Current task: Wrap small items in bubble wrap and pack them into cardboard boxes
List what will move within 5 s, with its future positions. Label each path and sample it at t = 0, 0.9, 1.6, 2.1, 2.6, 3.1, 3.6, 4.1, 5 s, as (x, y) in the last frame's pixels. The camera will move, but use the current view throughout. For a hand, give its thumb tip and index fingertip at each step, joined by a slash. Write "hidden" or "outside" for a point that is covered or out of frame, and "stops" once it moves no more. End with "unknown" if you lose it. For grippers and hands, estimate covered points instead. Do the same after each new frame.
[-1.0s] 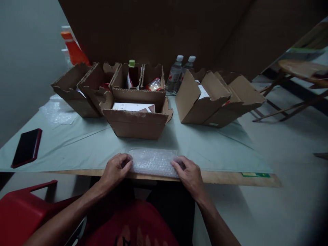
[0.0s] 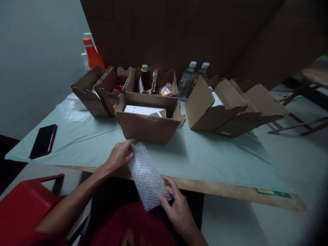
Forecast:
bubble wrap sheet: (147, 176) (140, 168) (138, 163) (135, 158) (136, 169) (150, 163) (174, 110) (173, 113) (173, 117)
left hand: (132, 152)/(137, 143) (131, 179)/(135, 169) (129, 180)/(134, 171) (131, 155)/(132, 150) (139, 171)/(140, 160) (141, 161)/(145, 146) (121, 125)/(120, 121) (123, 127)/(128, 126) (125, 126)/(129, 127)
right hand: (162, 194)/(162, 176) (155, 194)/(157, 176) (141, 177)/(134, 172) (141, 167)/(137, 160) (144, 174)/(139, 170) (153, 167)/(153, 157) (177, 110)/(182, 109) (171, 116)/(175, 117) (173, 112)/(170, 117)

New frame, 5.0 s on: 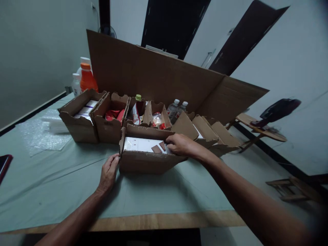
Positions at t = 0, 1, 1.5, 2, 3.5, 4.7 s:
bubble wrap sheet: (170, 149) (184, 178) (212, 181) (204, 179) hidden hidden
cardboard box with white carton: (150, 152) (162, 185) (195, 184) (189, 176) (177, 128) (177, 128)
cardboard box with cracker bag: (157, 116) (157, 116) (157, 116) (157, 116) (157, 116) (190, 190)
left hand: (118, 157)/(121, 155) (129, 203)/(121, 178) (162, 195)/(155, 169) (176, 208)/(175, 187) (158, 175)/(160, 174) unknown
right hand: (170, 144)/(166, 148) (189, 198)/(186, 193) (214, 210)/(214, 197) (213, 187)/(201, 179) (191, 180)/(186, 177) (226, 229)/(228, 208)

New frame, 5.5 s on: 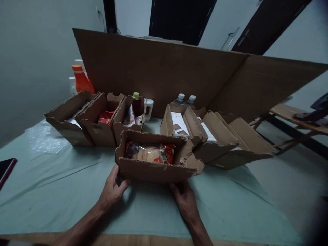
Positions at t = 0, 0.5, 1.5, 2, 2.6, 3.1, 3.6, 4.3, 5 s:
cardboard box with cracker bag: (156, 159) (164, 163) (161, 154) stops
bubble wrap sheet: hidden hidden (40, 127) (41, 129) (71, 225) outside outside (130, 221) (134, 213)
left hand: (128, 177)/(128, 165) (131, 183)/(133, 172) (59, 158)/(67, 149) (42, 124)/(46, 119) (48, 223)/(67, 212) outside/(115, 191) (92, 241)/(89, 233) (114, 220)/(121, 196) (90, 207)/(89, 190)
right hand: (172, 182)/(172, 175) (174, 185)/(171, 183) unknown

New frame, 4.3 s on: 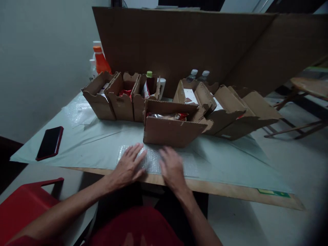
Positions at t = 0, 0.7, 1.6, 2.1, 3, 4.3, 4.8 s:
bubble wrap sheet: (154, 161) (155, 160) (138, 167) (131, 146) (129, 153) (128, 152) (140, 167)
left hand: (140, 164)/(144, 150) (122, 158)/(119, 148) (128, 132)/(130, 121) (128, 162)/(131, 155) (124, 165)/(126, 158) (123, 155)/(122, 148) (137, 172)/(141, 167)
right hand: (163, 160)/(161, 151) (190, 160)/(192, 154) (146, 200)/(139, 187) (145, 165)/(140, 154) (140, 164)/(137, 157) (137, 161)/(134, 156) (144, 174)/(143, 157)

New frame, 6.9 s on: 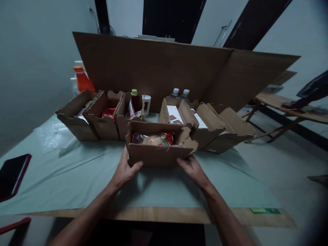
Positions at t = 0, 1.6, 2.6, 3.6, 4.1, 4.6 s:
cardboard box with cracker bag: (159, 146) (165, 151) (152, 125) (148, 113) stops
cardboard box with red and white packets: (130, 113) (130, 113) (130, 113) (129, 116) (133, 172) (147, 171)
left hand: (141, 159)/(131, 141) (145, 158)/(137, 143) (138, 157)/(136, 147) (126, 149)/(124, 143) (87, 172)/(86, 161) (108, 182)/(113, 168)
right hand: (178, 157)/(177, 151) (178, 162)/(178, 158) (147, 151)/(146, 147) (131, 123)/(131, 122) (161, 195)/(157, 187) (167, 193)/(168, 180)

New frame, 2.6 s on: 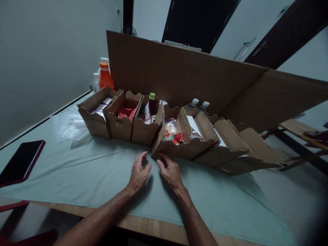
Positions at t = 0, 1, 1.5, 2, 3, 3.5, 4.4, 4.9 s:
cardboard box with cracker bag: (171, 135) (173, 124) stops
cardboard box with red and white packets: (147, 122) (146, 120) (155, 186) (165, 186) (192, 159) (186, 166) stops
bubble wrap sheet: (78, 123) (78, 123) (78, 123) (78, 123) (78, 123) (78, 123) (130, 197) (149, 195)
left hand: (150, 164)/(148, 153) (137, 153)/(135, 147) (101, 174)/(100, 160) (119, 187)/(124, 172) (148, 185)/(144, 166) (89, 160)/(91, 151) (137, 221)/(144, 206) (107, 192)/(110, 183)
right hand: (159, 159)/(157, 155) (148, 128)/(146, 127) (182, 218)/(176, 207) (179, 212)/(179, 196) (185, 189)/(188, 179) (134, 219)/(128, 208) (143, 198)/(142, 184) (178, 199)/(176, 190)

